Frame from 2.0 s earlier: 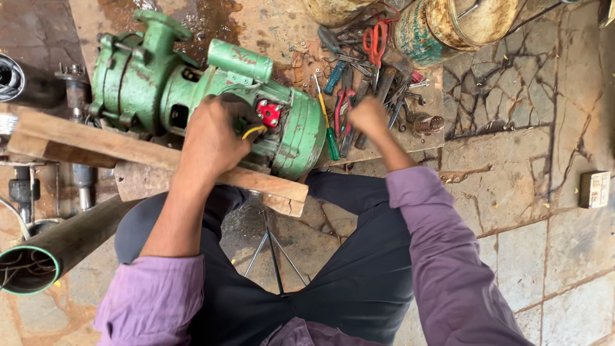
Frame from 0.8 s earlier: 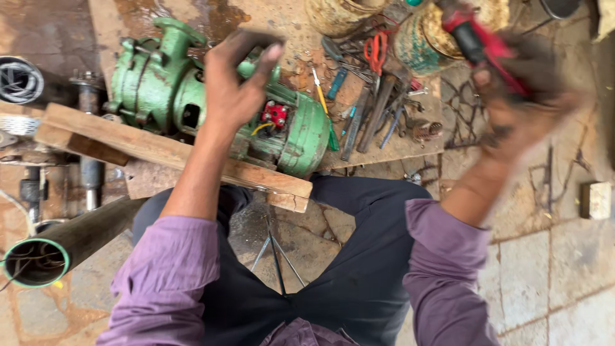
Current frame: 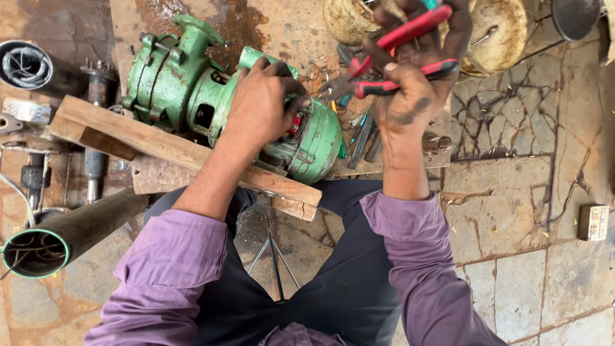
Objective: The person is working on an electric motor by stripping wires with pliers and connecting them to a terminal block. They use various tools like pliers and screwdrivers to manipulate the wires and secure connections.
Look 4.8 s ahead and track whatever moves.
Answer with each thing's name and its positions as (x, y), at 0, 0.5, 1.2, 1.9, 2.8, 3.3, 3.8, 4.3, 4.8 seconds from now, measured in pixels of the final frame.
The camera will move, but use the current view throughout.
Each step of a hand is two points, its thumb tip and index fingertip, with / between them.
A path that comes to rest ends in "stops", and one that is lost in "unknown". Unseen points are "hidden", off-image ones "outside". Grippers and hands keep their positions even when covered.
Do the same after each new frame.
red-handled pliers: (380, 69) (363, 78) (356, 92) (349, 87) stops
left hand: (304, 103)/(298, 96) (294, 128)/(286, 120) (296, 130)/(284, 122) stops
right hand: (395, 73)/(453, 3) (366, 93)/(409, 10) (369, 102)/(406, 51) (351, 97)/(387, 40) (356, 92)/(395, 25) (350, 99)/(398, 32) (347, 87)/(381, 27) (343, 93)/(377, 32) (354, 94)/(392, 26)

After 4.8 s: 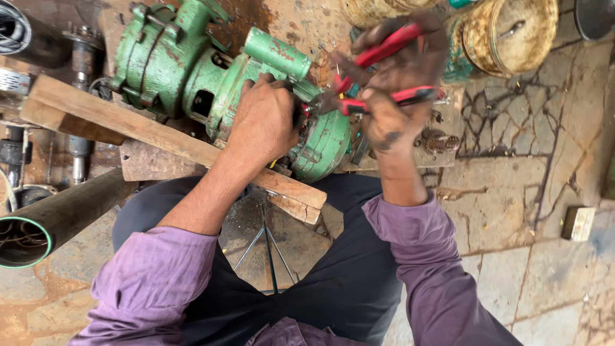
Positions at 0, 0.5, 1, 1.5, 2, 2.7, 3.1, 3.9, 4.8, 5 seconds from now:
red-handled pliers: (367, 82) (371, 87) (370, 83) (371, 79) (370, 78) (366, 78) (373, 82) (319, 115) (317, 118) (376, 86)
left hand: (296, 122)/(286, 118) (297, 122)/(286, 117) (297, 124)/(285, 117) (297, 121)/(287, 117) (297, 122)/(285, 115) (298, 122)/(286, 114) (300, 112)/(294, 105) (297, 112)/(294, 100) (291, 115)/(294, 109) (284, 112)/(290, 103)
right hand: (372, 95)/(427, 20) (371, 87)/(427, 31) (364, 87)/(422, 22) (373, 82)/(427, 5) (360, 77)/(416, 11) (356, 82)/(408, 10) (352, 93)/(352, 73) (312, 121)/(315, 112) (309, 122)/(312, 113) (370, 71)/(369, 62)

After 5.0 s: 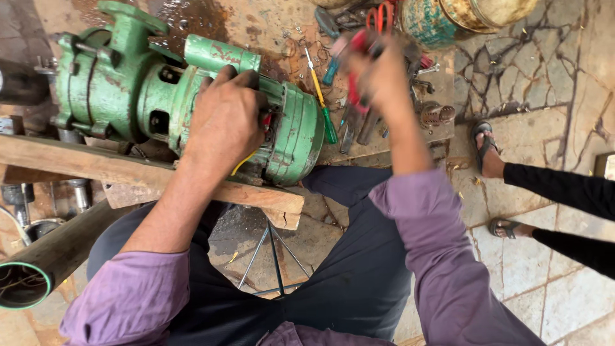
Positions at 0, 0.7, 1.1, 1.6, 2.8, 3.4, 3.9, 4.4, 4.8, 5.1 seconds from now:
left hand: (250, 116)/(257, 105) (254, 122)/(262, 112) (257, 117)/(263, 110) (255, 118)/(253, 104) (267, 122)/(267, 107) stops
right hand: (343, 53)/(343, 43) (326, 63)/(325, 53) (315, 69)/(313, 62) (323, 57)/(324, 53) (284, 113)/(286, 101) (286, 111)/(286, 100) (277, 107)/(278, 98) (284, 115)/(286, 106) (283, 114)/(289, 105) (279, 105)/(285, 99)

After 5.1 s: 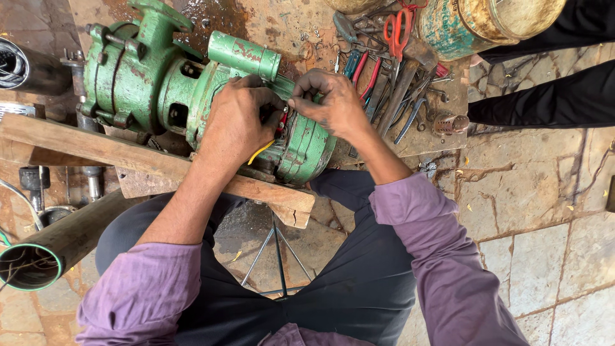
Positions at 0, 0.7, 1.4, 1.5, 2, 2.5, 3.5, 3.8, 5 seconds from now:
right hand: (292, 105)/(297, 100) (288, 108)/(290, 101) (346, 79)/(346, 69) (342, 78)/(342, 70) (346, 73)/(351, 69) (297, 111)/(301, 108) (294, 117)/(291, 103) (291, 123)/(304, 111) (294, 123)/(297, 105)

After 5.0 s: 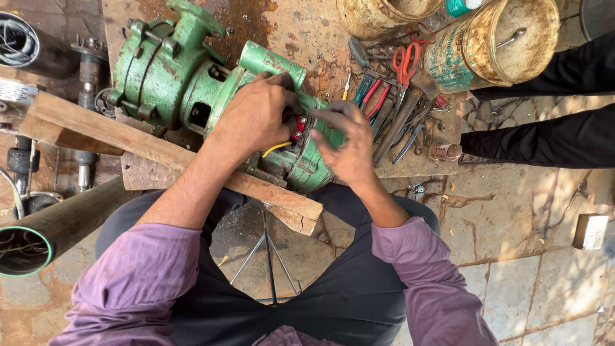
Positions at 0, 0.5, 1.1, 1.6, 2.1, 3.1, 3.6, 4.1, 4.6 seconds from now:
red-handled pliers: (377, 95) (377, 95) (377, 95) (377, 95) (377, 95) (377, 95) (377, 95) (444, 140) (366, 156)
left hand: (289, 123)/(293, 109) (290, 121)/(295, 104) (287, 121)/(296, 113) (280, 120)/(287, 112) (280, 120)/(291, 110) (281, 120)/(295, 111) (282, 117)/(290, 111) (283, 108)/(292, 102) (286, 114)/(289, 103)
right hand: (311, 133)/(315, 116) (308, 127)/(315, 117) (310, 124)/(310, 113) (309, 132)/(315, 114) (305, 125)/(319, 123) (326, 117)/(333, 108) (378, 112)/(366, 103) (456, 148)/(439, 117) (400, 206)/(374, 167)

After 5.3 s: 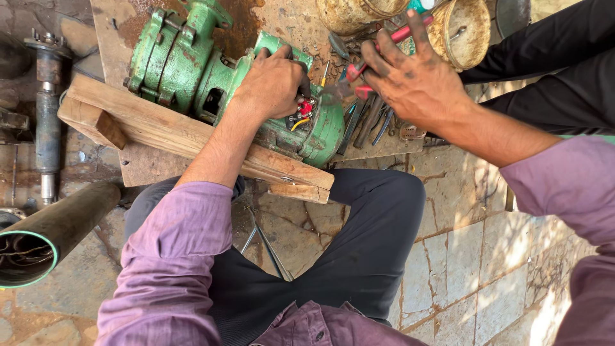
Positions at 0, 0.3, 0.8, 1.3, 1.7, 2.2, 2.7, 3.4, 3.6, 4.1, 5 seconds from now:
red-handled pliers: (373, 67) (365, 63) (366, 72) (374, 84) (354, 80) (376, 87) (375, 66) (370, 74) (362, 59) (380, 75) (363, 78)
left hand: (289, 99)/(299, 96) (292, 100)/(301, 96) (289, 102)/(301, 98) (362, 99)/(346, 75) (309, 116)/(317, 81) (305, 124)/(307, 101) (367, 95)/(375, 19) (369, 105)/(364, 73) (368, 103)/(359, 44) (349, 120)/(354, 97) (349, 113)/(342, 84)
right hand: (382, 86)/(376, 72) (378, 77)/(365, 56) (367, 85)/(382, 75) (354, 85)/(375, 77) (369, 63)/(377, 36) (395, 87)/(405, 93) (380, 61)/(376, 40) (396, 43)/(386, 52) (402, 6)/(376, 29) (435, 52)/(392, 59) (435, 58)/(393, 54)

